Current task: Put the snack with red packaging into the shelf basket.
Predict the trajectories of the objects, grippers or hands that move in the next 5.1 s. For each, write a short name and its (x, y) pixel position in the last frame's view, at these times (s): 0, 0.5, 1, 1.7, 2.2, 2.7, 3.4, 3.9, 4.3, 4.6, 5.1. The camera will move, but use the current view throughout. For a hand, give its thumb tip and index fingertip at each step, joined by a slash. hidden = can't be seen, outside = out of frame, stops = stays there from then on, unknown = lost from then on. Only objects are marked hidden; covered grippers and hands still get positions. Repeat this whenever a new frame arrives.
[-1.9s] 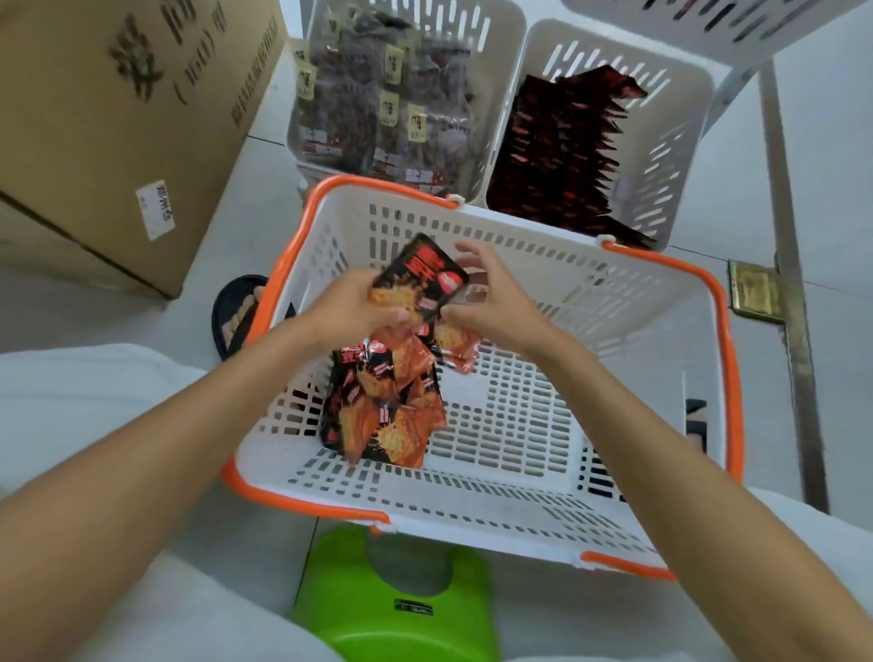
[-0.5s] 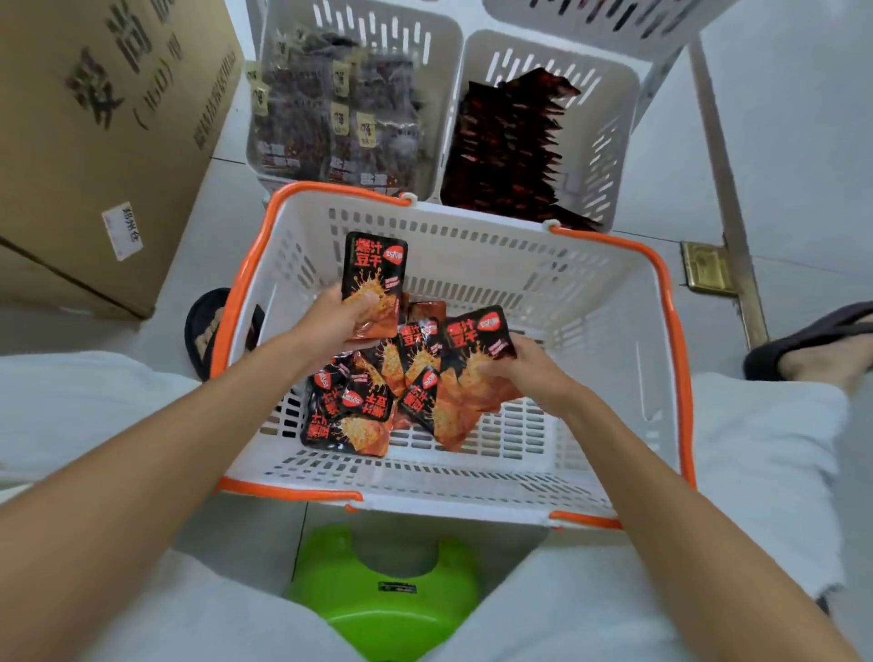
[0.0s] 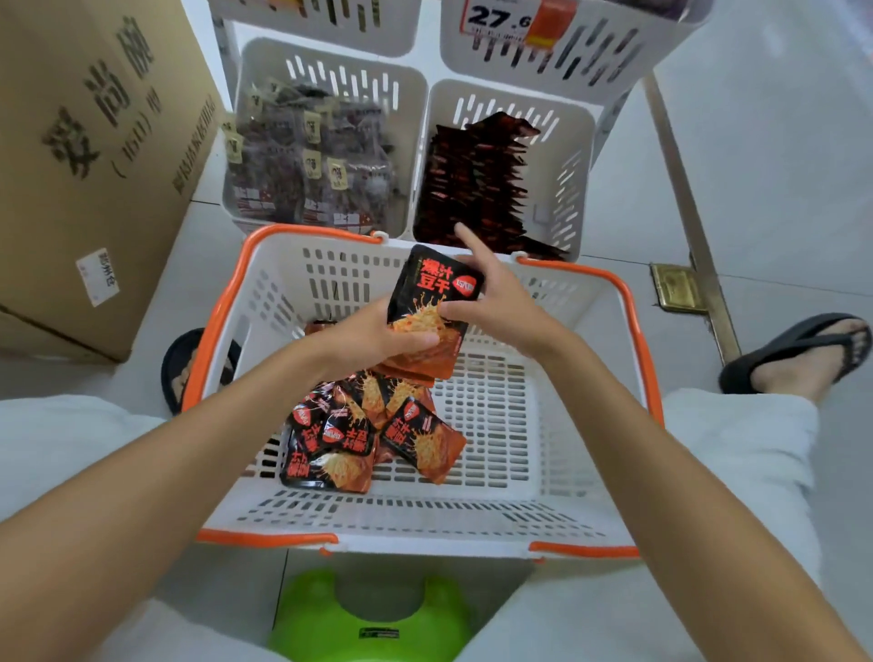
bunch of red and black snack packets: (430, 308) (506, 256) (544, 239) hidden hidden hidden hidden hidden hidden hidden hidden
bunch of red and black snack packets: hidden hidden hidden hidden hidden hidden (341, 391) (311, 351) (332, 342) (428, 310) (543, 205)
left hand: (443, 338)/(442, 309) (490, 283)/(497, 248) (486, 240)/(495, 203) (485, 240)/(497, 204) (466, 236)/(472, 203) (421, 284)/(426, 261) (337, 376)/(338, 356) (324, 373)/(319, 357) (336, 350)/(333, 343) (439, 352)/(435, 323) (540, 247)/(526, 180)
right hand: (440, 305)/(463, 223) (500, 277)/(492, 244) (532, 246)/(536, 227) (528, 226)/(526, 208) (546, 232)/(533, 234) (470, 297)/(465, 293) (395, 417)/(399, 402) (376, 414)/(385, 344) (418, 346)/(420, 350) (443, 297)/(461, 235) (548, 220)/(549, 204)

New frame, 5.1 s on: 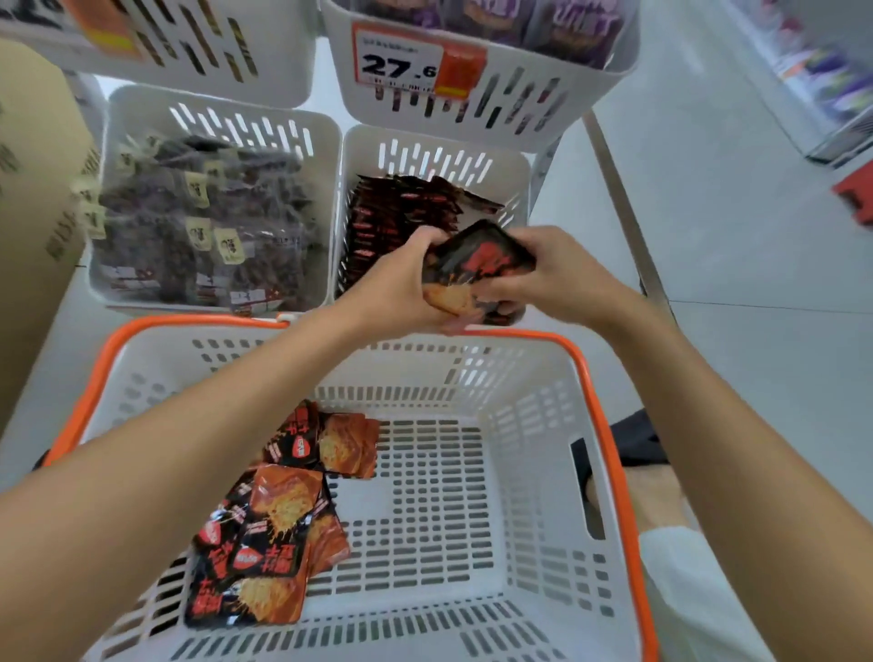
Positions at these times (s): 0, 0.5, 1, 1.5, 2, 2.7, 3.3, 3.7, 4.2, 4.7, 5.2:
bunch of red and black snack packets: (475, 273) (492, 266) hidden hidden hidden hidden hidden hidden hidden hidden hidden
bunch of red and black snack packets: hidden hidden hidden hidden hidden hidden (261, 451) (255, 443) (300, 435) (240, 394) (244, 422)
left hand: (476, 322)/(455, 242) (435, 288)/(438, 237) (434, 288)/(437, 236) (435, 284)/(435, 234) (435, 289)/(437, 235) (426, 292)/(427, 239) (246, 429)/(240, 389) (242, 472)/(237, 424) (286, 446)/(278, 413) (239, 433)/(225, 404) (266, 434)/(254, 418)
right hand: (482, 292)/(481, 273) (490, 282)/(494, 258) (446, 284)/(470, 256) (491, 215)/(480, 208) (373, 161)/(376, 151) (408, 195)/(419, 161) (312, 483)/(332, 426) (315, 505)/(349, 478) (351, 420)/(362, 376) (405, 396)/(423, 345) (327, 420)/(328, 424)

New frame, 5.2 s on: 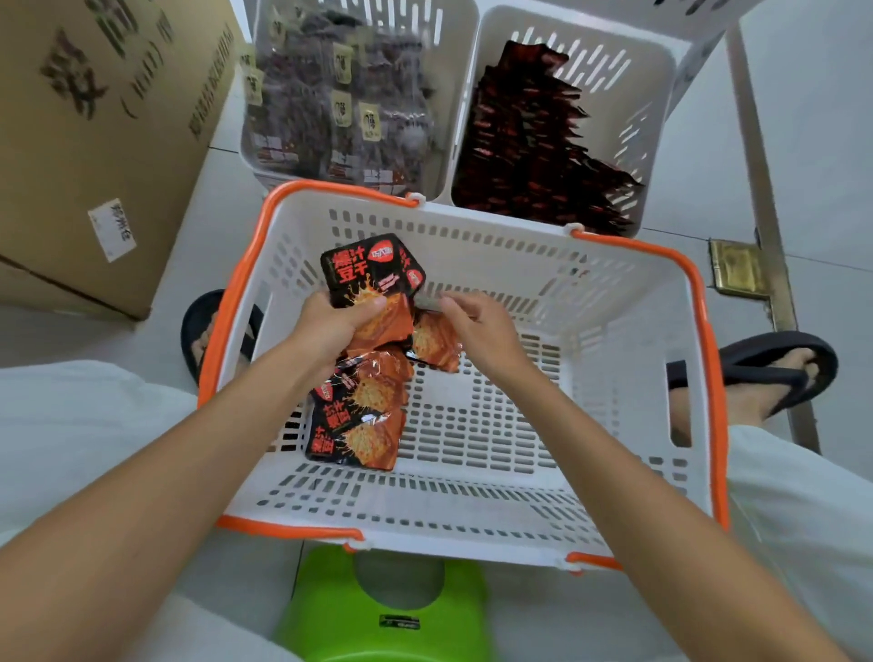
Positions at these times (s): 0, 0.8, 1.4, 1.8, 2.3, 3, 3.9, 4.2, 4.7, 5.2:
bunch of red and black snack packets: (370, 291) (398, 312) (501, 273) (601, 172) (603, 150) hidden hidden hidden hidden hidden
bunch of red and black snack packets: hidden hidden hidden (440, 342) (440, 342) (440, 342) (418, 321) (327, 292) (344, 292) (439, 272)
left hand: (388, 304)/(374, 291) (415, 286)/(407, 305) (527, 315)/(528, 260) (569, 221)/(558, 136) (559, 184)/(555, 119) (522, 202)/(519, 131) (396, 323)/(369, 287) (331, 277)/(337, 274) (347, 266)/(362, 275) (434, 279)/(442, 262)
right hand: (439, 302)/(434, 310) (473, 328)/(462, 313) (478, 251)/(511, 203) (600, 182)/(613, 171) (581, 155)/(594, 143) (565, 163)/(586, 125) (424, 331)/(424, 315) (384, 321)/(400, 294) (445, 310)/(431, 292) (442, 268)/(464, 221)

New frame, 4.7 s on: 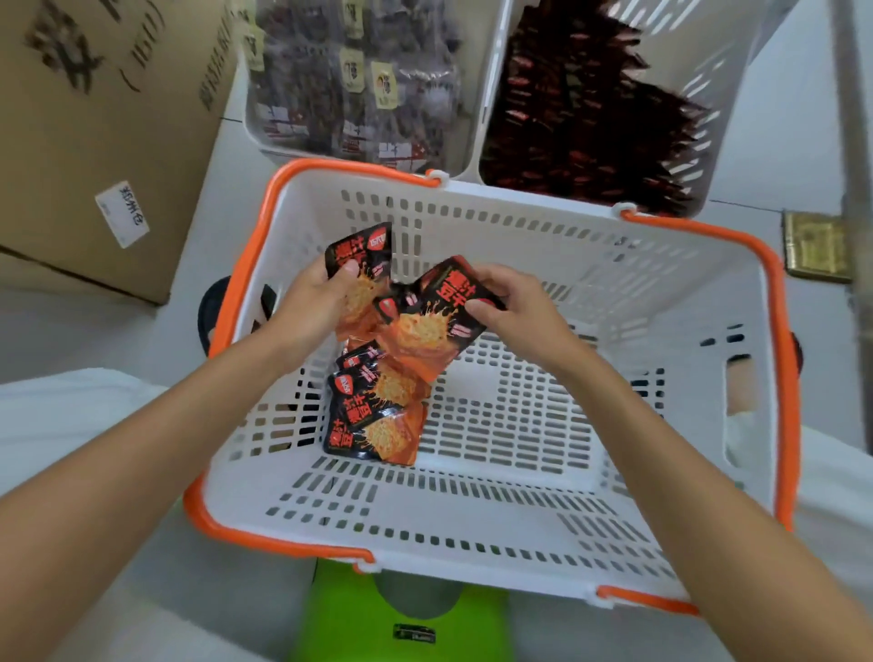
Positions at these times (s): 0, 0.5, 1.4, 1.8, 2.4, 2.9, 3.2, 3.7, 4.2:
bunch of red and black snack packets: (360, 280) (463, 261) (454, 243) (446, 232) (494, 276) (562, 222) (720, 76) (645, 77) hidden
left hand: (360, 256)/(377, 264) (454, 275)/(465, 253) (458, 251)/(460, 261) (431, 206)/(454, 244) (498, 340)/(503, 305) (549, 274)/(564, 245) (603, 131)/(604, 25) (598, 113)/(604, 29) (557, 146)/(559, 53)
right hand: (469, 302)/(454, 281) (464, 261)/(491, 204) (488, 338)/(503, 289) (510, 293)/(515, 247) (511, 263)/(534, 202) (564, 270)/(563, 140) (740, 72)/(749, 33) (630, 68)/(657, 58) (603, 110)/(627, 57)

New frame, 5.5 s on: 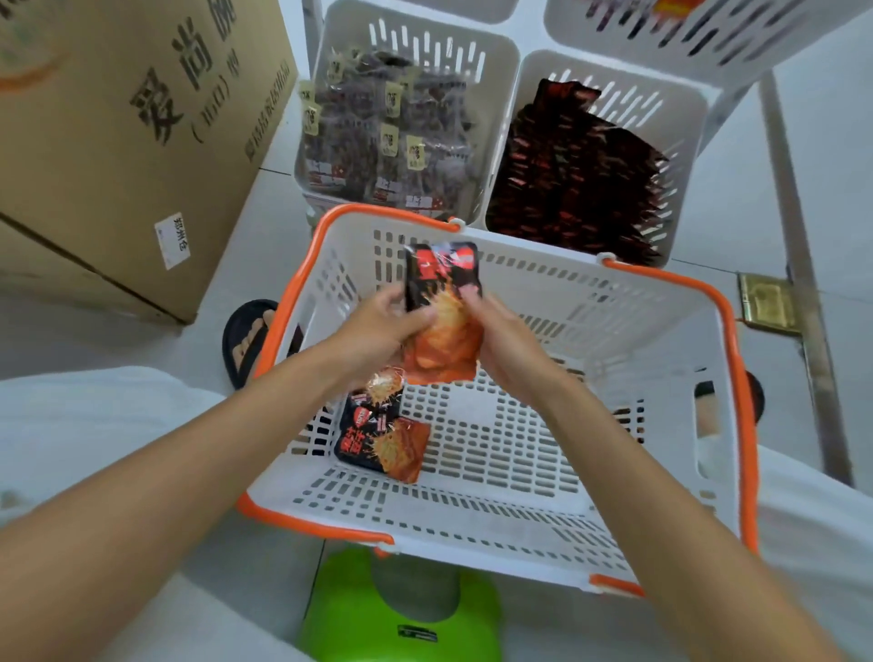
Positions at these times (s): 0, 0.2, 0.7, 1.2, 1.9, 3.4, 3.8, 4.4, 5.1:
bunch of red and black snack packets: (442, 313) (382, 302) (386, 303) (498, 255) (565, 256) (622, 122) (632, 109) stops
bunch of red and black snack packets: hidden hidden (486, 397) (486, 397) (486, 397) (486, 397) (486, 397) (481, 395) (374, 347)
left hand: (435, 311)/(437, 296) (371, 306)/(375, 297) (381, 304)/(385, 290) (521, 242)/(512, 240) (550, 291)/(565, 249) (582, 169)/(575, 93) (564, 197)/(561, 138) (404, 376)/(399, 324) (372, 353)/(376, 358)
right hand: (455, 295)/(446, 291) (412, 405)/(428, 373) (511, 376)/(513, 395) (528, 265)/(506, 299) (575, 273)/(565, 213) (604, 132)/(624, 92) (586, 185)/(599, 158) (473, 414)/(483, 365) (425, 376)/(457, 325)

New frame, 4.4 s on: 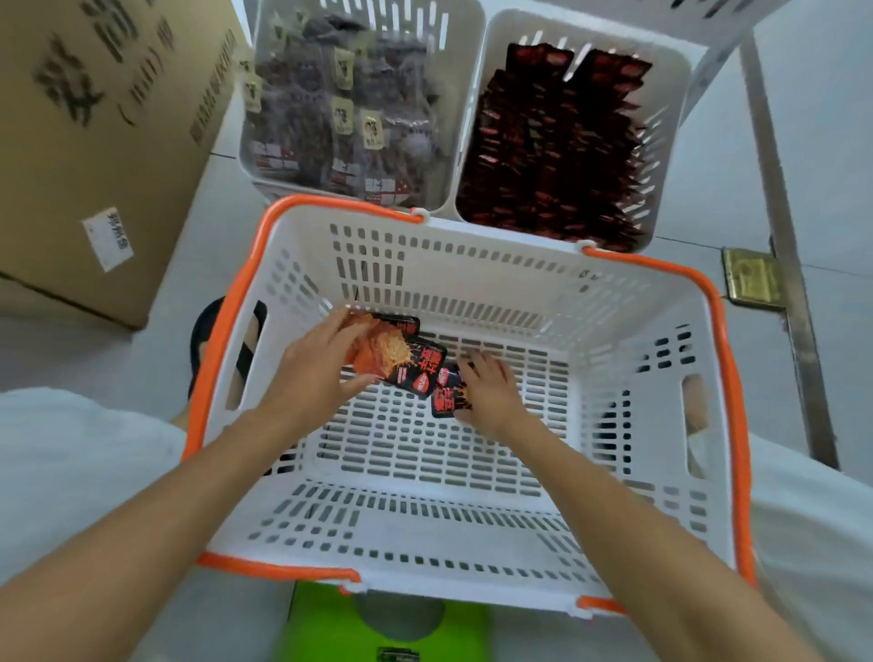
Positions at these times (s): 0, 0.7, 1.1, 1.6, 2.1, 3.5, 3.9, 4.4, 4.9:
bunch of red and black snack packets: (461, 389) (343, 346) (323, 348) (330, 353) (442, 342) (505, 158) (520, 117) (508, 128) (512, 131)
left hand: (375, 377)/(367, 321) (339, 353)/(345, 359) (326, 355)/(324, 338) (323, 363)/(327, 344) (454, 353)/(448, 323) (488, 202)/(479, 116) (497, 169)/(492, 66) (501, 189)/(480, 115) (495, 191)/(474, 130)
right hand: (453, 410)/(462, 357) (400, 374)/(432, 317) (380, 376)/(411, 337) (402, 352)/(402, 344) (442, 314)/(456, 266) (494, 178)/(517, 128) (526, 120)/(549, 75) (496, 174)/(527, 80) (501, 187)/(532, 108)

